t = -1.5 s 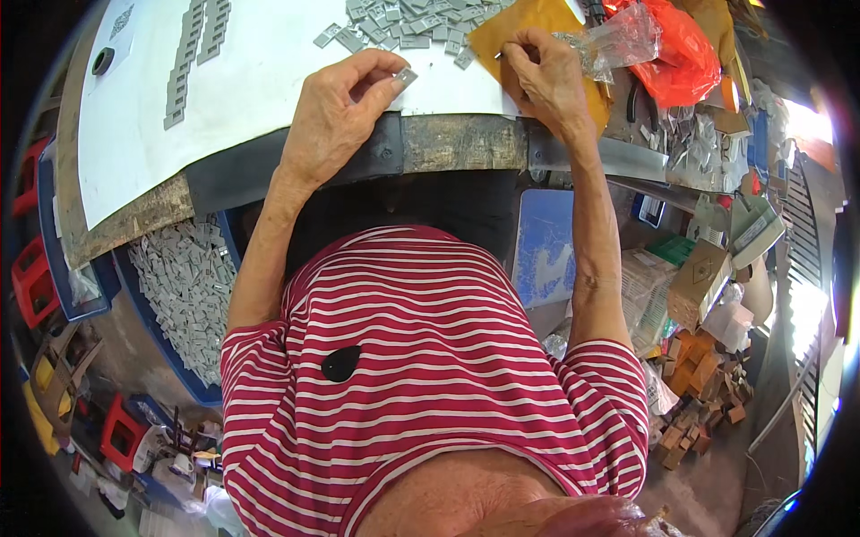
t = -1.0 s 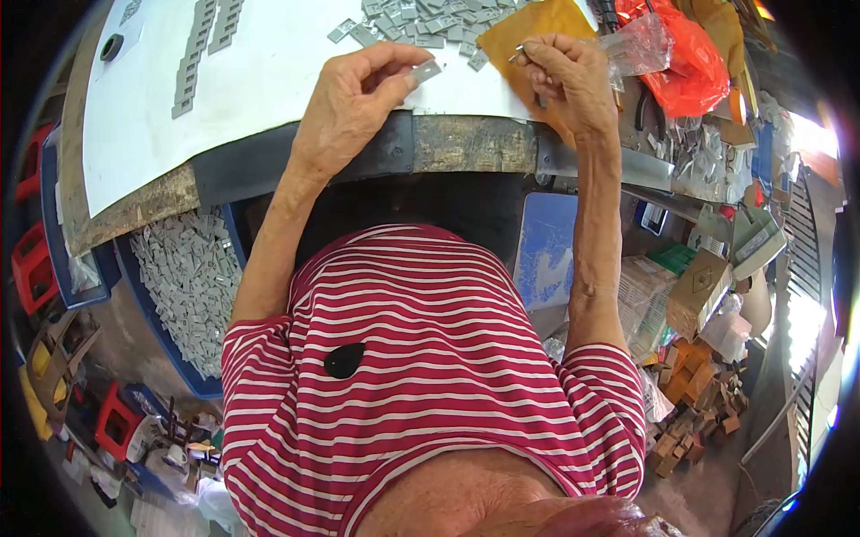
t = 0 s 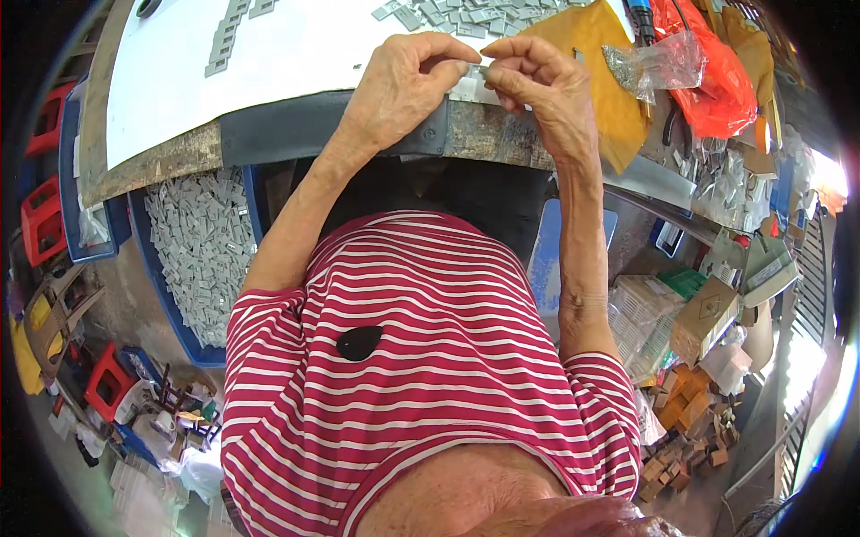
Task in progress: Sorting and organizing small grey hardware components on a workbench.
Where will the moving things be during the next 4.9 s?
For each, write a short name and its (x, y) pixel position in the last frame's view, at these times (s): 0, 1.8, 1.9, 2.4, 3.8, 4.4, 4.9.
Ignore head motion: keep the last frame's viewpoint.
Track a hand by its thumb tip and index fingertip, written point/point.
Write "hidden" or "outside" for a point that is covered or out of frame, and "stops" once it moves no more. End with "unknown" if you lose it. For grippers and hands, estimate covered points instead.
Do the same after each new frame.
small grey slotted plate: (476, 71) outside hidden hidden hidden hidden hidden
small grey slotted plate: (407, 17) (407, 17) (407, 17) (407, 17) (410, 16) (463, 37) (454, 44)
tiny metal pin: hidden hidden hidden hidden hidden (519, 62) (494, 71)
left hand: (461, 66)/(469, 59) outside outside outside (398, 17)/(400, 9) (455, 50)/(467, 25) (462, 53)/(461, 44)
right hand: (492, 73)/(488, 54) (507, 66)/(498, 60) (525, 71)/(517, 64) (566, 61)/(566, 58) (553, 62)/(555, 56) (531, 70)/(528, 62) (503, 73)/(495, 57)

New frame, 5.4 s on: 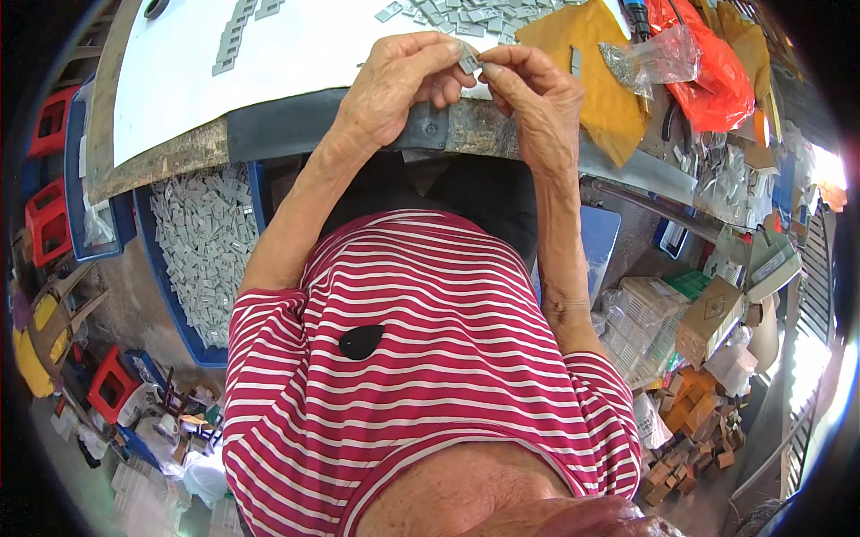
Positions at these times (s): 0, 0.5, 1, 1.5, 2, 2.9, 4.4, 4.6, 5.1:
small grey slotted plate: (466, 58) (469, 63) (468, 65) (465, 66) (465, 62) outside hidden hidden hidden
small grey slotted plate: (388, 12) (388, 12) (388, 12) (388, 12) (388, 12) (388, 12) (387, 13) (394, 14) (412, 23)
left hand: (456, 50)/(471, 59) (458, 52)/(464, 56) (458, 57)/(458, 63) (454, 60)/(459, 62) (455, 68)/(462, 49) outside (383, 16)/(375, 5) (382, 15)/(375, 10) (401, 27)/(398, 25)
right hand: (491, 70)/(486, 60) (492, 71)/(489, 61) (484, 69)/(484, 61) (480, 68)/(476, 61) (478, 60)/(473, 58) (482, 66)/(469, 59) (515, 85)/(505, 76) (581, 73)/(574, 65) (581, 49)/(581, 45)

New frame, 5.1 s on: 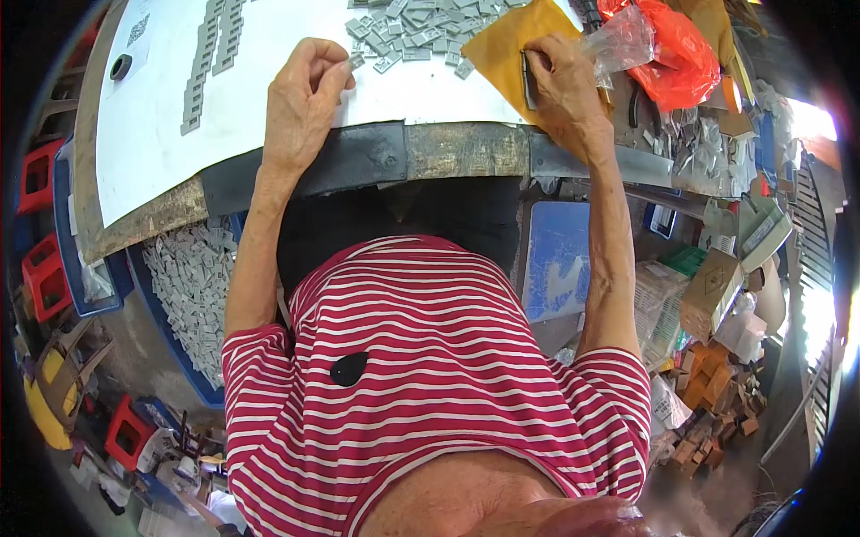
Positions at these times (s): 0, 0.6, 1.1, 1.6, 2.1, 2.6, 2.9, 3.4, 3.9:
small grey slotted plate: (353, 62) (366, 84) (365, 83) (388, 85) (395, 91) (392, 88) (393, 88) (390, 87) (399, 93)
tiny metal pin: hidden hidden hidden (499, 65) (457, 76) (431, 76) stops
left hand: (347, 65)/(345, 62) (359, 84)/(361, 77) (359, 82)/(364, 75) (384, 87)/(387, 76) (393, 99)/(397, 83) (394, 96)/(398, 76) (394, 96)/(399, 78) (393, 96)/(396, 80) (398, 85)/(399, 85)
right hand: (532, 51)/(532, 46) (530, 53)/(530, 47) (533, 52)/(537, 49) (511, 62)/(503, 67) (462, 70)/(458, 80) (438, 76)/(435, 79) (440, 77)/(437, 77) (435, 80)/(425, 77) (446, 73)/(435, 78)

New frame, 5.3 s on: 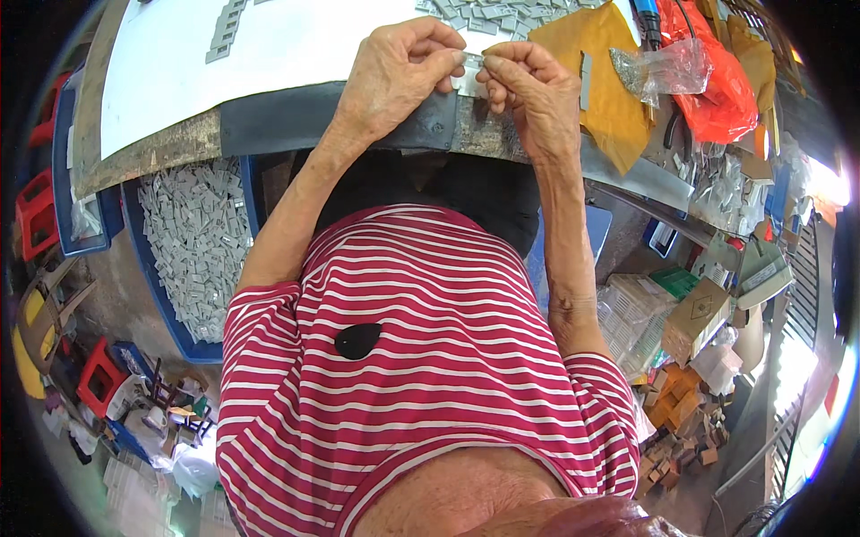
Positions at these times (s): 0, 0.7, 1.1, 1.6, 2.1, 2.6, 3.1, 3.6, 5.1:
small grey slotted plate: (472, 62) (468, 62) (464, 60) (468, 62) (467, 60) outside outside hidden hidden
left hand: (459, 56)/(460, 51) (459, 55)/(465, 48) (457, 54)/(464, 48) (462, 68)/(464, 50) (457, 63)/(457, 45) outside outside outside (423, 5)/outside
right hand: (497, 59)/(489, 53) (484, 58)/(477, 55) (480, 56)/(472, 55) (491, 52)/(479, 55) (488, 52)/(474, 51) (483, 60)/(467, 55) (489, 79)/(476, 74) (491, 88)/(478, 82) (596, 56)/(595, 51)

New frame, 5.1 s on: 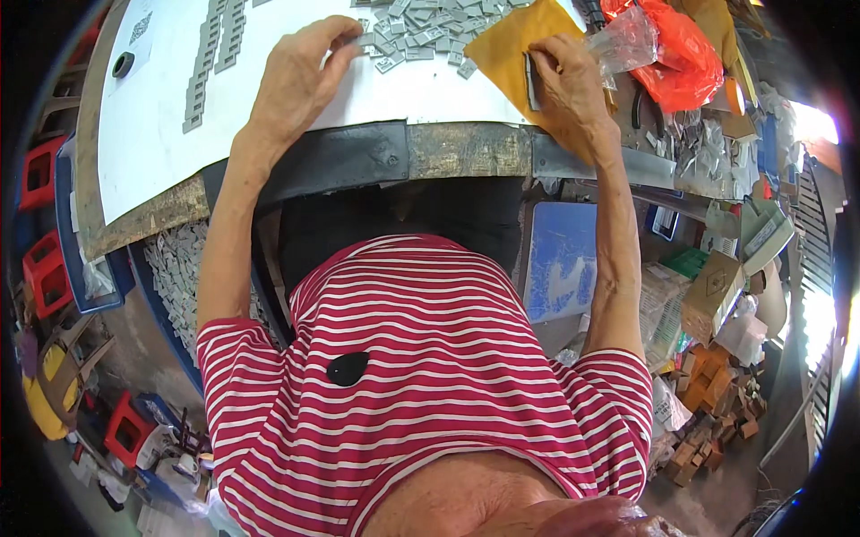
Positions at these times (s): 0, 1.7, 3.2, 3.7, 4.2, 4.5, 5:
small grey slotted plate: (368, 39) (410, 90) (415, 95) (418, 106) (416, 100) (399, 82) (320, 45)
tiny metal pin: hidden (495, 72) (422, 89) hidden hidden hidden hidden
left hand: (355, 48)/(356, 30) (397, 87)/(406, 81) (407, 95)/(417, 84) (409, 102)/(420, 97) (411, 103)/(417, 87) (392, 91)/(393, 71) (320, 50)/(316, 35)
right hand: (538, 52)/(537, 48) (509, 68)/(497, 69) (429, 92)/(426, 87) (430, 104)/(428, 97) (432, 95)/(429, 92) (429, 71)/(415, 75) (427, 91)/(417, 91)

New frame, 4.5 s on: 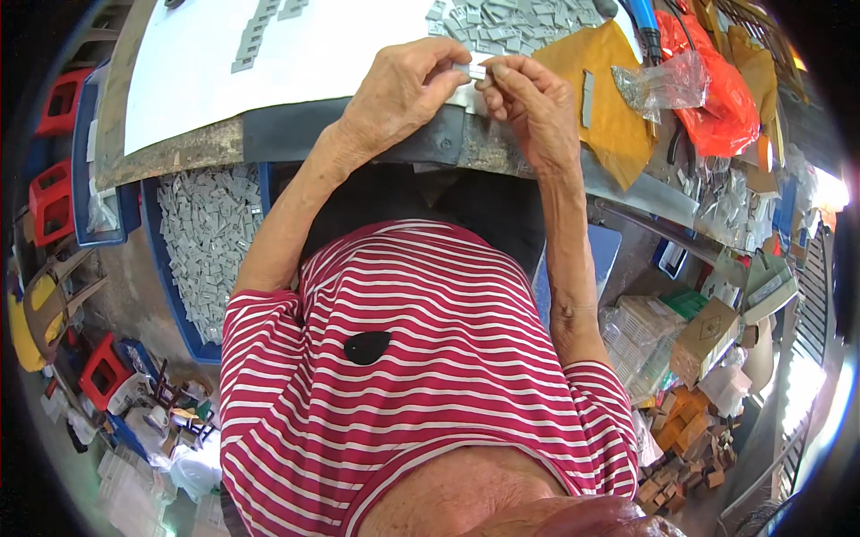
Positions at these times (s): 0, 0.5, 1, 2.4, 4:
small grey slotted plate: (470, 71) (396, 16) outside hidden hidden
left hand: (462, 78)/(466, 59) (395, 22)/(393, 7) outside outside (420, 32)/(421, 23)
right hand: (501, 68)/(485, 68) (494, 86)/(483, 84) (495, 101)/(482, 99) (488, 108)/(477, 103) (592, 76)/(594, 71)

